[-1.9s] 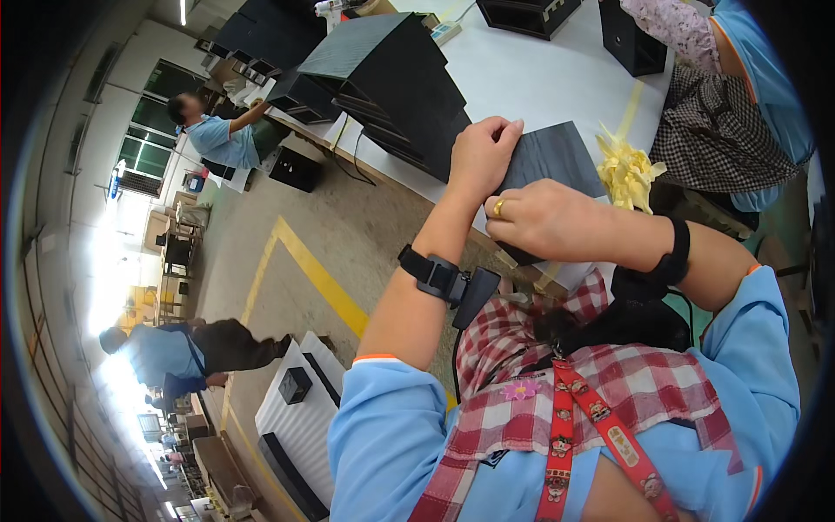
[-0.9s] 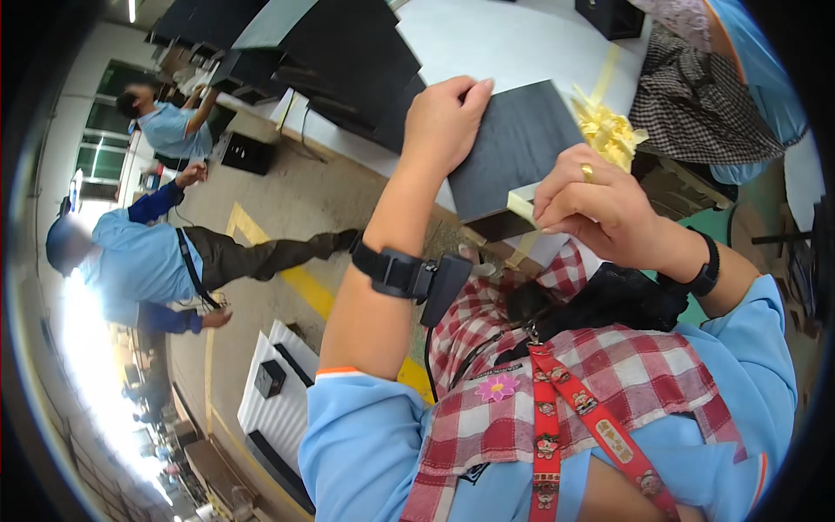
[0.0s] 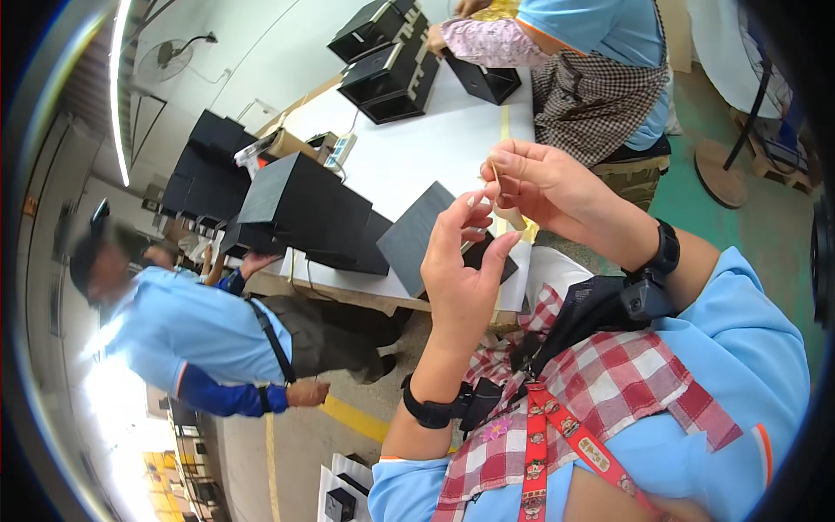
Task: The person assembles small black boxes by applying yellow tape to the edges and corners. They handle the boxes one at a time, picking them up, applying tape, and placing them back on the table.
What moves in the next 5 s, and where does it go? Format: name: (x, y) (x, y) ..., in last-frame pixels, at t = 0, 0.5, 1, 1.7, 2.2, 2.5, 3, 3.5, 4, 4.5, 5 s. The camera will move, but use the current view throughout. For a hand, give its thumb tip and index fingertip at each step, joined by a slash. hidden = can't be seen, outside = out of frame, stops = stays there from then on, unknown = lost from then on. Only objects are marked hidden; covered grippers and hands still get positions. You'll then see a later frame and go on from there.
black wood-grain box with round hole: (423, 238) (423, 238) (423, 238) (423, 238) (438, 272) (454, 268) (455, 276) (448, 276) (458, 282) stops
strip of yellow masking tape: (505, 209) (488, 249) (465, 270) (500, 218) (465, 219) (462, 209) (438, 244) (436, 245) hidden hidden hidden
strip of yellow masking tape: hidden hidden hidden hidden (424, 226) (424, 226) (424, 226) (424, 226) (417, 241) hidden hidden
left hand: (507, 230)/(486, 199) (477, 264)/(474, 256) (451, 280)/(442, 265) (455, 314)/(384, 262) (372, 240)/(405, 235) (391, 229)/(413, 227) (419, 256)/(424, 240) (416, 251)/(423, 237) (420, 247)/(420, 238) (431, 245)/(425, 235) (427, 245)/(422, 235)
right hand: (501, 154)/(494, 167) (477, 218)/(469, 235) (466, 280)/(447, 261) (513, 213)/(511, 221) (468, 208)/(469, 220) (462, 199)/(465, 208) (440, 239)/(439, 240) (439, 240)/(441, 239) (432, 231)/(436, 231) (417, 246)/(420, 241) (415, 248)/(416, 244)

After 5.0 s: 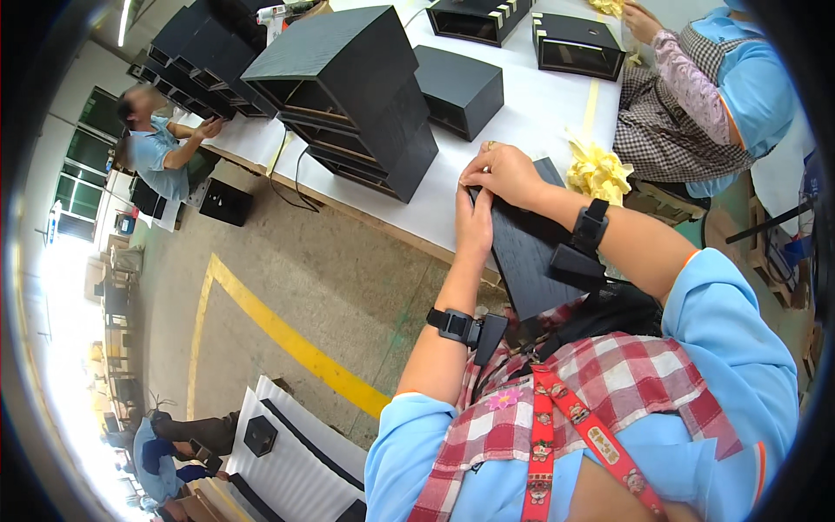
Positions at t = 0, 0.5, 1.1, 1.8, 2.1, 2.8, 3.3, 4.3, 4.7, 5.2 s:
black wood-grain box with round hole: (535, 251) (537, 246) (536, 237) (532, 234) (529, 230) (545, 221) (476, 36) (419, 54) (398, 62) (418, 42)
strip of yellow masking tape: hidden hidden (511, 149) (679, 82) (610, 150) hidden hidden hidden hidden hidden
left hand: (487, 182)/(477, 167) (485, 181)/(473, 161) (486, 186)/(463, 164) (478, 185)/(457, 164) (466, 214)/(453, 209) (492, 213)/(496, 222) (424, 32)/(433, 41) (396, 167)/(362, 166) (390, 179)/(363, 172) (384, 173)/(356, 178)
right hand: (469, 180)/(469, 176) (469, 172)/(466, 168) (506, 124)/(502, 131) (671, 76)/(671, 52) (609, 148)/(605, 135) (597, 136)/(596, 133) (610, 107)/(609, 107) (455, 65)/(448, 76) (428, 45)/(421, 67) (435, 16)/(424, 44)

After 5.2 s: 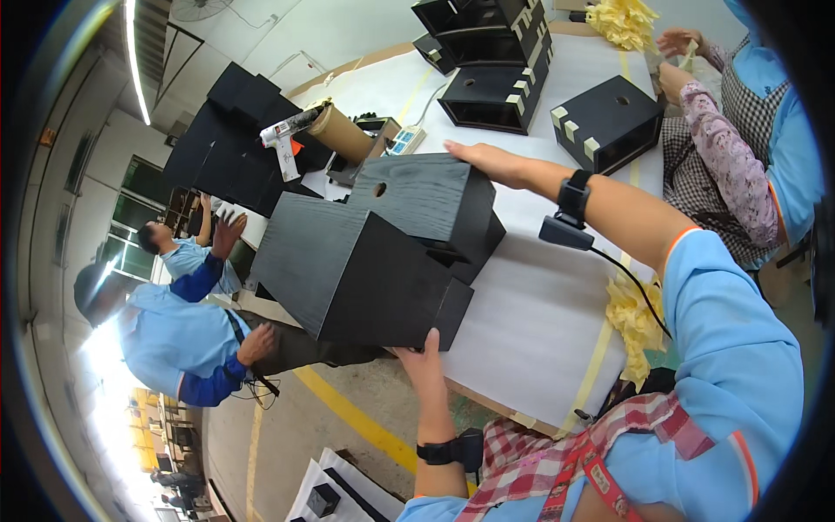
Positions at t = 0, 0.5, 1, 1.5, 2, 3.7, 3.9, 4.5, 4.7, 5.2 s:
black box with tape tabs: (491, 98) (491, 98) (491, 98) (491, 98) (491, 98) (491, 104) (508, 126) (570, 161) (566, 261) (535, 389)
left hand: (421, 329)/(397, 325) (430, 330)/(405, 324) (435, 331)/(406, 324) (444, 331)/(411, 324) (442, 332)/(410, 326) (446, 342)/(419, 336) (443, 332)/(412, 330) (457, 387)/(438, 370) (419, 424)/(429, 383) (482, 434)/(466, 406)
right hand: (444, 141)/(441, 166) (455, 185)/(454, 195) (440, 180)/(436, 189) (475, 167)/(470, 189) (483, 181)/(479, 200) (527, 101)/(520, 88) (555, 110)/(559, 114) (646, 176)/(638, 169) (645, 241)/(625, 220) (572, 326)/(566, 316)

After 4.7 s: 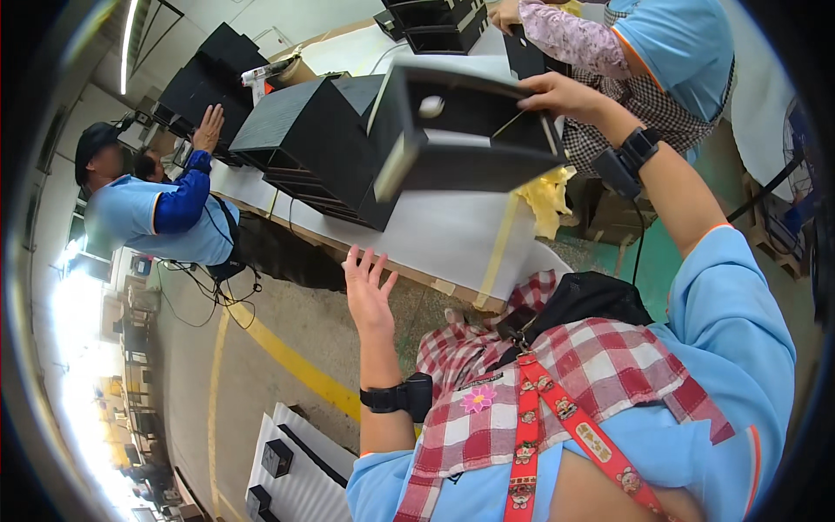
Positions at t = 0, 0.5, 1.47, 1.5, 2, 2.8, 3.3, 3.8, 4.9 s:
black box with tape tabs: (463, 130) (451, 253) (456, 189) (455, 190) (467, 206) (476, 197) (477, 190) (473, 207) (474, 201)
left hand: (343, 264)/(356, 246) (400, 279)/(387, 261) (430, 223)/(424, 210) (428, 223)/(422, 209) (395, 232)/(407, 226) (423, 161)/(425, 153) (422, 161)/(424, 154) (431, 158)/(433, 155) (432, 155)/(432, 151)
right hand: (521, 106)/(508, 99) (473, 179)/(470, 180) (527, 173)/(512, 170) (526, 164)/(505, 167) (521, 198)/(535, 181) (433, 242)/(419, 231) (429, 245)/(422, 236) (446, 224)/(442, 221) (449, 227)/(441, 221)

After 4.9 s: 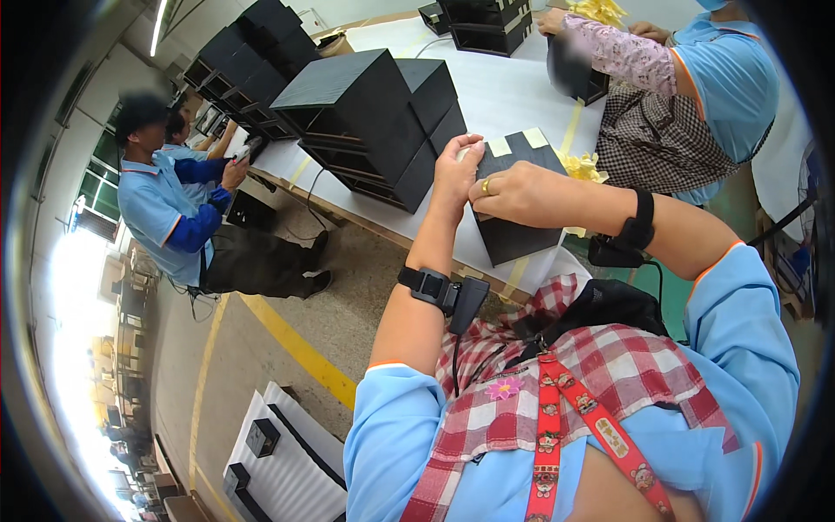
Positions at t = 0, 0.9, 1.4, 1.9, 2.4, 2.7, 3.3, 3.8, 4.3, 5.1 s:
black box with tape tabs: (519, 193) (514, 193) (519, 197) (507, 194) (495, 191) stops
long strip of yellow masking tape: hidden hidden (517, 218) (493, 181) (508, 216) (558, 200) (667, 204) (602, 284) (560, 275) (534, 247)
left hand: (482, 143)/(481, 140) (488, 148)/(486, 138) (485, 153)/(485, 141) (438, 139)/(436, 129) (468, 144)/(463, 133) (467, 146)/(464, 135) (506, 154)/(507, 138) (579, 261)/(581, 249) (521, 249)/(538, 252) (498, 238)/(492, 231)
right hand: (496, 213)/(488, 206) (480, 211)/(485, 208) (517, 228)/(503, 208) (487, 177)/(484, 174) (506, 214)/(500, 215) (574, 223)/(566, 221) (667, 194)/(655, 199) (590, 249)/(575, 247) (564, 258)/(548, 249) (538, 267)/(525, 228)

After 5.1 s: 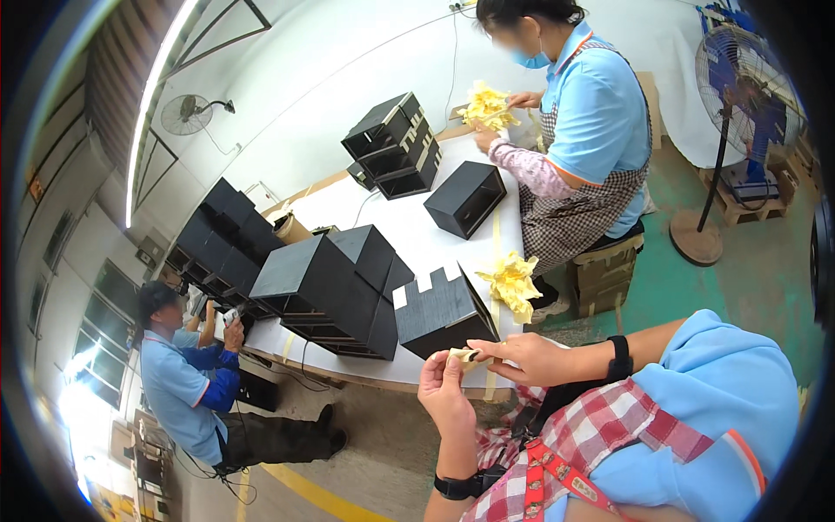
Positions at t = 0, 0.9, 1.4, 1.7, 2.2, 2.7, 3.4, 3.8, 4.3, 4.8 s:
long strip of yellow masking tape: (463, 356) (492, 337) (477, 277) (468, 263) (455, 286) (433, 279) (434, 281) (446, 322) (447, 330) (491, 302)
left hand: (453, 358)/(447, 354) (493, 355)/(486, 345) outside/(558, 496) outside/(560, 494) (440, 335)/(422, 314) (450, 324)/(448, 308) (450, 315)/(448, 307) (426, 310)/(428, 304) stops
right hand: (496, 366)/(470, 342) (496, 327)/(485, 334) (483, 272)/(477, 276) (473, 260)/(468, 263) (460, 283)/(450, 275) (436, 277)/(431, 276) (438, 282)/(434, 278) (456, 319)/(446, 319) (469, 323)/(464, 327) (509, 298)/(500, 300)

